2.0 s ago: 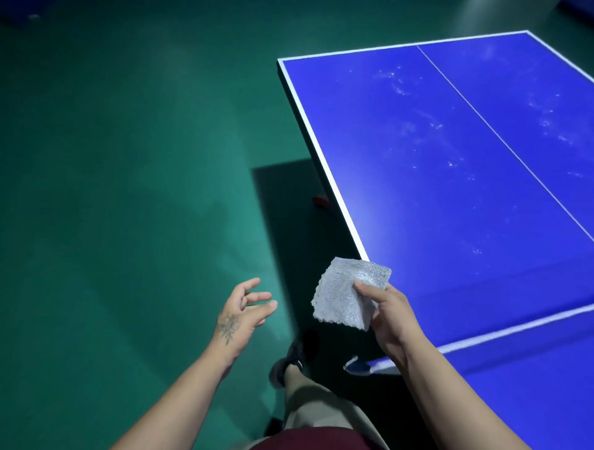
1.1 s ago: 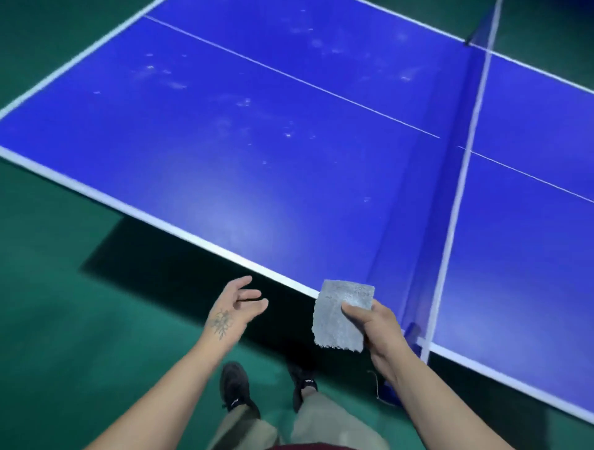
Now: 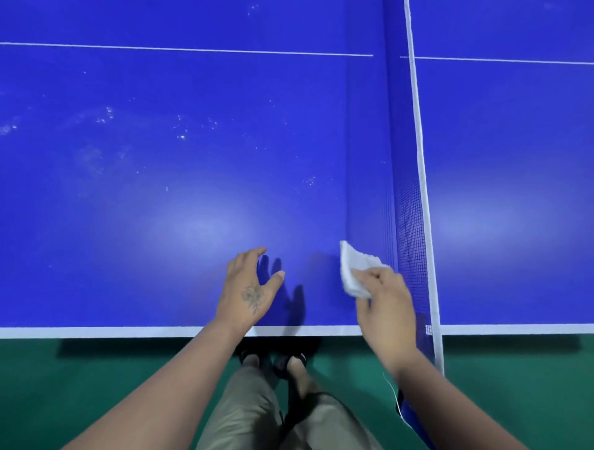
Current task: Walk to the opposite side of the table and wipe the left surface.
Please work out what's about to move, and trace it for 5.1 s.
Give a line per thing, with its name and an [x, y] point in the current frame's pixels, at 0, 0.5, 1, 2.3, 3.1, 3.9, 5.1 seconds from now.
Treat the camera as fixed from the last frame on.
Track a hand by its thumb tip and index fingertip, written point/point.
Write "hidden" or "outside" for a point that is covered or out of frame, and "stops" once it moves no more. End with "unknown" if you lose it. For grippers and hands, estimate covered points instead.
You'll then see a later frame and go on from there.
light grey folded cloth: [360, 270] [351, 291] [361, 217] [327, 185] [308, 130] [332, 67] [296, 91]
left hand: [279, 271]/[262, 248] [278, 221]/[264, 199] [272, 185]/[262, 163] [276, 147]/[260, 129] [272, 149]/[262, 130] [272, 152]/[262, 131] [324, 81]/[312, 64]
right hand: [366, 299]/[357, 277] [337, 286]/[346, 262] [351, 211]/[374, 198] [307, 188]/[318, 163] [290, 127]/[300, 109] [314, 61]/[328, 46] [350, 109]/[369, 93]

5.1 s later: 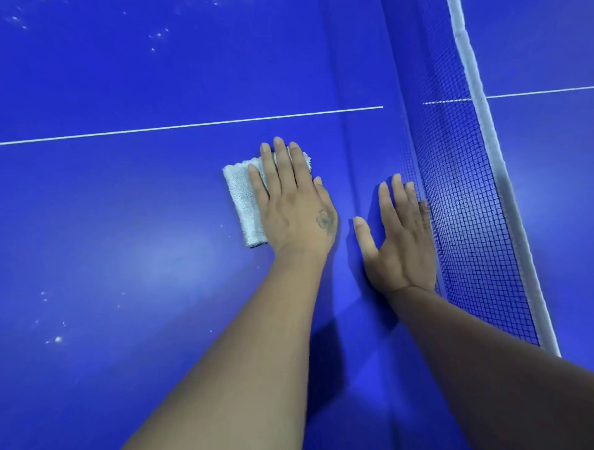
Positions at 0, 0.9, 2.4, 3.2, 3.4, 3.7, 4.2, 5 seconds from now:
light grey folded cloth: [266, 197] [282, 244] [289, 285] [291, 309] [226, 396] [191, 267] [222, 449] outside
left hand: [314, 176]/[287, 143] [315, 244]/[308, 208] [319, 291]/[305, 246] [321, 311]/[298, 267] [260, 391]/[237, 343] [214, 252]/[172, 225] [251, 433]/[215, 394] outside
right hand: [363, 217]/[391, 183] [365, 218]/[392, 183] [355, 287]/[367, 249] [368, 286]/[368, 248] [369, 287]/[369, 250] [366, 287]/[367, 250] [369, 292]/[370, 253] [371, 447]/[370, 397]

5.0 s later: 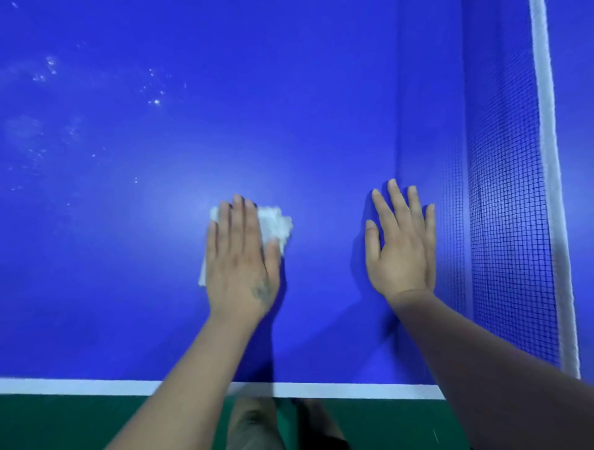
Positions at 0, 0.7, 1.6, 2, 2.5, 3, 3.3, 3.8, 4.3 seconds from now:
light grey folded cloth: [245, 246] [234, 298] [206, 289] [279, 289] [138, 284] [222, 295] [158, 239] [239, 240] [209, 163]
left hand: [267, 238]/[242, 205] [261, 295]/[238, 257] [226, 276]/[194, 248] [306, 291]/[283, 253] [152, 266]/[114, 247] [249, 293]/[223, 256] [177, 224]/[143, 200] [262, 241]/[242, 206] [225, 151]/[196, 124]
right hand: [376, 221]/[382, 191] [386, 223]/[382, 192] [384, 221]/[383, 191] [379, 220]/[382, 192] [281, 220]/[319, 184] [292, 216]/[321, 184] [292, 217]/[321, 185] [302, 218]/[321, 186] [306, 217]/[323, 185]

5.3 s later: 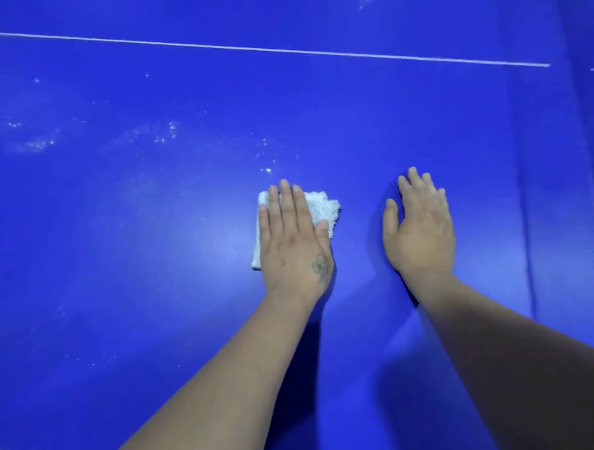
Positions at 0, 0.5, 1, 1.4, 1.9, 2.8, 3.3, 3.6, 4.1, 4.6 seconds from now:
light grey folded cloth: [293, 230] [259, 235] [336, 203] [274, 157] [333, 188] [298, 167] [354, 99] [325, 132] [365, 71] [265, 114]
left hand: [317, 219]/[289, 190] [281, 233]/[260, 201] [358, 210]/[343, 174] [295, 151]/[271, 127] [349, 198]/[348, 163] [315, 169]/[306, 140] [373, 95]/[361, 68] [341, 135]/[335, 106] [385, 67]/[374, 45] [282, 110]/[271, 87]
right hand: [396, 201]/[406, 179] [397, 201]/[407, 180] [399, 202]/[418, 174] [400, 204]/[418, 175] [410, 204]/[418, 176] [402, 148]/[424, 126] [407, 144]/[429, 122] [411, 146]/[429, 124] [408, 148]/[427, 125] [351, 124]/[382, 107]

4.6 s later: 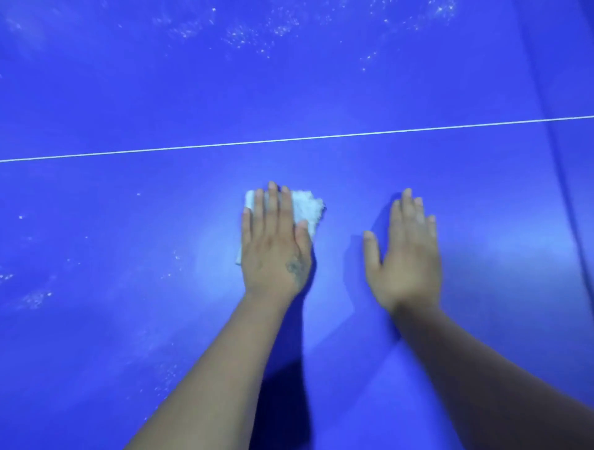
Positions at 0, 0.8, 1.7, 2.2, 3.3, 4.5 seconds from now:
light grey folded cloth: [278, 227] [252, 228] [213, 233] [298, 283] [215, 292] [292, 314]
left hand: [296, 222]/[279, 192] [270, 221]/[248, 193] [229, 225]/[206, 200] [316, 286]/[300, 248] [230, 285]/[205, 256] [314, 319]/[293, 278]
right hand: [378, 231]/[410, 202] [380, 234]/[400, 200] [380, 233]/[401, 199] [377, 233]/[399, 198] [367, 315]/[384, 274] [366, 313]/[381, 275]

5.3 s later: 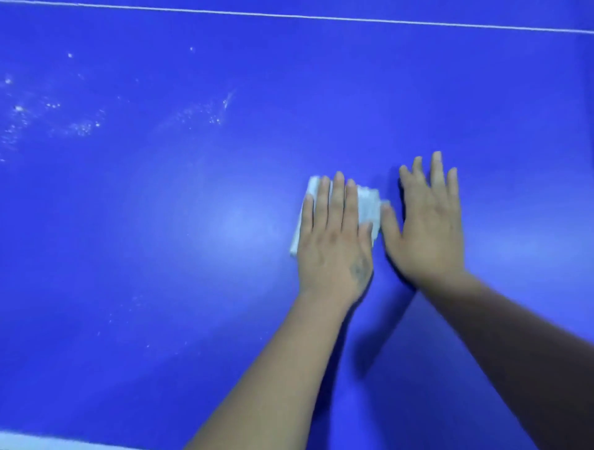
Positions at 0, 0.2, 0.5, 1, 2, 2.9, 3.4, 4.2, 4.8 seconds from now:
light grey folded cloth: [335, 218] [279, 273] [252, 207] [275, 313] [194, 318] [181, 302] [195, 397] [149, 371] [207, 256]
left hand: [362, 223]/[342, 184] [299, 270]/[277, 234] [271, 197]/[241, 173] [297, 311]/[274, 272] [212, 306]/[181, 277] [199, 295]/[172, 264] [218, 407]/[209, 357] [176, 373]/[158, 327] [224, 264]/[213, 222]
right hand: [393, 202]/[409, 171] [382, 250]/[397, 215] [383, 247]/[395, 212] [386, 245]/[396, 211] [386, 247]/[395, 213] [300, 297]/[325, 259] [303, 297]/[324, 259] [264, 230]/[297, 190] [273, 212]/[300, 183]

